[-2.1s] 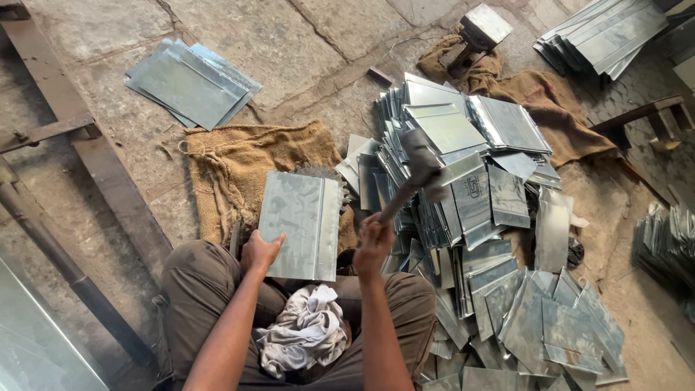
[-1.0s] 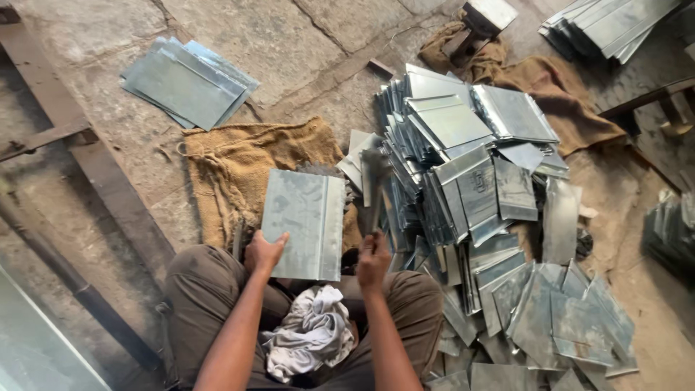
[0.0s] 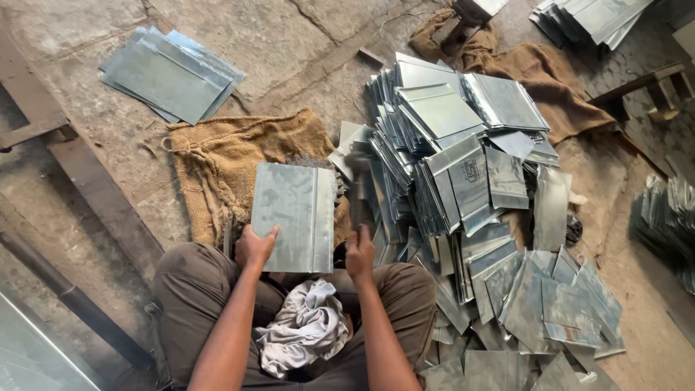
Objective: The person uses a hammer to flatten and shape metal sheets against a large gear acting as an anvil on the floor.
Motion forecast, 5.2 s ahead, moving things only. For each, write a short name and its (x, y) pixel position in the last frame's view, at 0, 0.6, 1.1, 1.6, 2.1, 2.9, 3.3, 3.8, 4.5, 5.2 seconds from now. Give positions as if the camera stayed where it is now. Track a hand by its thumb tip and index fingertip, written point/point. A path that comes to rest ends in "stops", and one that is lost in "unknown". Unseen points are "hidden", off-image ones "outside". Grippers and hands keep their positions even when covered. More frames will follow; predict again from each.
rectangular galvanized metal sheet: (292, 218) (291, 221) (293, 217) (295, 217) (294, 208) (297, 194) (296, 192) (300, 190) (296, 179) (293, 175)
ball-peen hammer: (358, 204) (347, 219) (350, 215) (352, 207) (366, 198) (374, 209) (356, 207) (391, 214) (344, 217) (365, 215)
left hand: (279, 229)/(257, 233) (277, 231)/(253, 232) (278, 227)/(255, 230) (279, 226)/(256, 226) (278, 218)/(256, 221) (282, 206)/(257, 205) (282, 203)/(257, 204) (285, 201)/(261, 201) (282, 191)/(263, 199) (280, 188)/(265, 199)
right hand: (354, 231)/(351, 231) (350, 241)/(353, 236) (354, 242)/(351, 241) (354, 236)/(352, 230) (364, 234)/(357, 232) (358, 231)/(353, 237) (351, 232)/(349, 242) (379, 240)/(371, 248) (345, 234)/(344, 245) (361, 246)/(354, 247)

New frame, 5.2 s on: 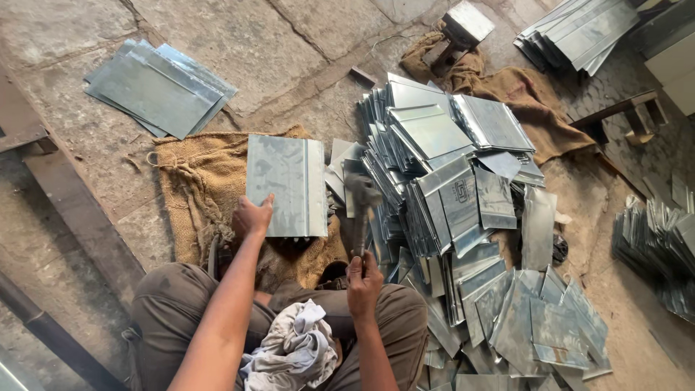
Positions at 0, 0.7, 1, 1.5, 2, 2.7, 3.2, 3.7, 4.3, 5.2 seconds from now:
rectangular galvanized metal sheet: (286, 186) (284, 183) (285, 179) (281, 175) (281, 177) (284, 176) (289, 221) (284, 248) (294, 251) (294, 255)
ball-peen hammer: (359, 228) (337, 241) (359, 237) (357, 239) (338, 248) (354, 231) (360, 241) (359, 239) (354, 232) (407, 227)
left hand: (272, 199)/(255, 209) (269, 195)/(251, 206) (271, 189)/(254, 200) (267, 185)/(252, 198) (267, 187)/(251, 198) (270, 187)/(247, 196) (273, 229)/(249, 225) (270, 260)/(247, 260) (274, 261)/(248, 254) (274, 258)/(250, 253)
right hand: (355, 260)/(348, 260) (339, 260)/(339, 267) (350, 264)/(345, 265) (349, 265)/(342, 263) (340, 272)/(335, 274) (347, 261)/(345, 260) (357, 263)/(360, 262) (355, 261)/(365, 257) (352, 257)/(349, 258) (391, 260)/(382, 256)

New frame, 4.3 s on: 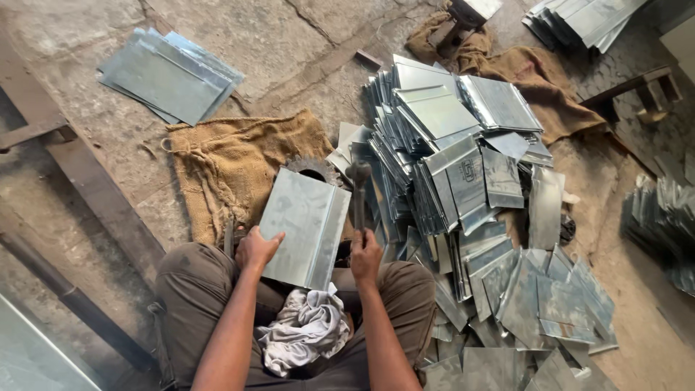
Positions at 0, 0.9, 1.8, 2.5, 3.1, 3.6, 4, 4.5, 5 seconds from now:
ball-peen hammer: (359, 209) (409, 199) (557, 193) (413, 185) (375, 203) (364, 204) (549, 211) (399, 196) (354, 214)
left hand: (284, 237)/(259, 231) (283, 234)/(260, 230) (287, 235)/(264, 233) (286, 234)/(261, 231) (283, 229)/(260, 231) (287, 226)/(263, 226) stops
right hand: (358, 232)/(355, 233) (394, 230)/(386, 226) (508, 220)/(484, 211) (394, 225)/(396, 220) (372, 227)/(365, 238) (348, 231)/(362, 224) (463, 227)/(449, 217) (382, 237)/(379, 240) (351, 241)/(351, 252)

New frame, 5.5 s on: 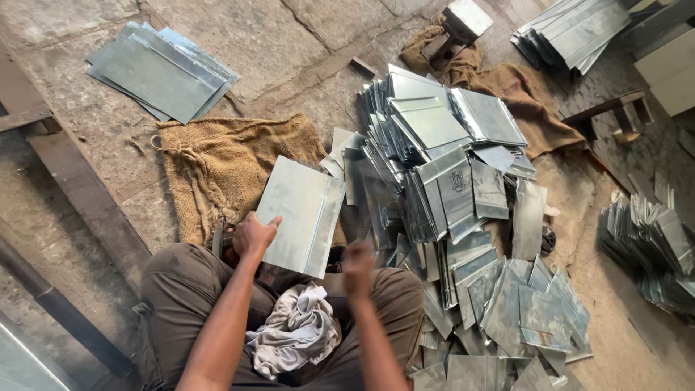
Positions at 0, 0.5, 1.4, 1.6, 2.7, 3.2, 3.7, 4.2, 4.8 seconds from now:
rectangular galvanized metal sheet: (298, 216) (299, 217) (298, 216) (298, 218) (311, 148) (300, 156) (304, 151) stops
ball-peen hammer: (357, 217) (415, 215) (360, 208) (354, 206) (379, 225) (349, 220) (435, 198) (345, 213) (343, 220)
left hand: (280, 219)/(256, 219) (280, 221)/(256, 221) (281, 223)/(256, 221) (281, 225)/(258, 225) (296, 158)/(279, 170) (304, 170)/(288, 147) (305, 164)/(292, 145) stops
right hand: (351, 246)/(351, 246) (385, 233)/(375, 239) (362, 242)/(355, 249) (344, 238)/(343, 238) (371, 241)/(365, 250) (348, 234)/(346, 248) (415, 224)/(414, 215) (353, 229)/(352, 235) (349, 233)/(351, 233)

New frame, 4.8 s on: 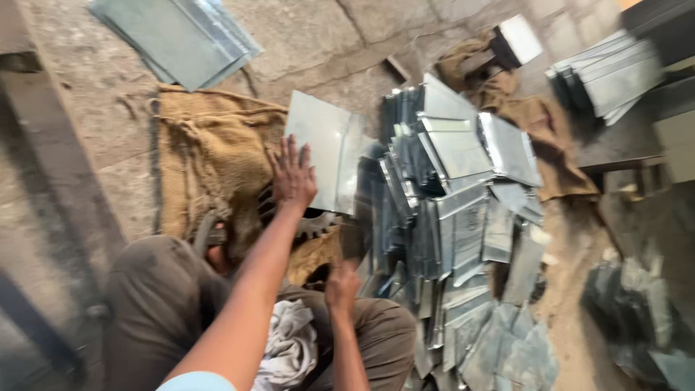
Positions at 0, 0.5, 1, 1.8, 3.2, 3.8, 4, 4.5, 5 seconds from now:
ball-peen hammer: (351, 244) (473, 311) (398, 254) (437, 282) (343, 239) (380, 230) (603, 327) (351, 225) (553, 329)
right hand: (355, 262)/(356, 260) (395, 264)/(387, 258) (365, 267)/(365, 267) (417, 278)/(411, 265) (344, 261)/(336, 268) (371, 266)/(363, 273) (551, 330)/(530, 300) (349, 254)/(348, 251) (470, 267)/(462, 245)

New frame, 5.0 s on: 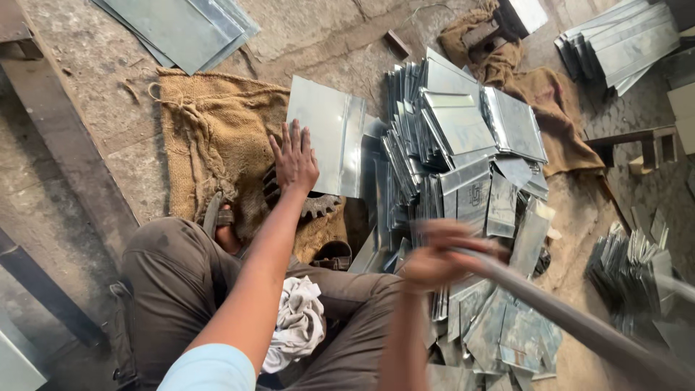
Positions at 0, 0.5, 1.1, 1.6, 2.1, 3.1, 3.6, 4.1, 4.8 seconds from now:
rectangular galvanized metal sheet: (325, 137) (327, 132) (322, 134) (305, 174) (284, 200) (314, 253) (306, 212) (288, 174) (295, 173)
ball-peen hammer: (554, 310) (373, 213) (352, 219) (417, 247) (390, 250) (355, 262) (351, 254) (351, 246) (348, 241)
left hand: (314, 148)/(305, 123) (315, 143)/(308, 119) (309, 147)/(301, 123) (296, 184)/(265, 158) (239, 205)/(239, 210) (321, 278)/(337, 306) (300, 224)/(322, 244) (230, 155)/(209, 134) (291, 208)/(245, 184)
right hand: (472, 250)/(464, 228) (356, 243)/(351, 249) (350, 249)/(344, 264) (407, 268)/(393, 274) (383, 257)/(375, 272) (349, 266)/(360, 276) (349, 263)/(360, 274) (351, 260)/(361, 276) (352, 262)/(350, 269)

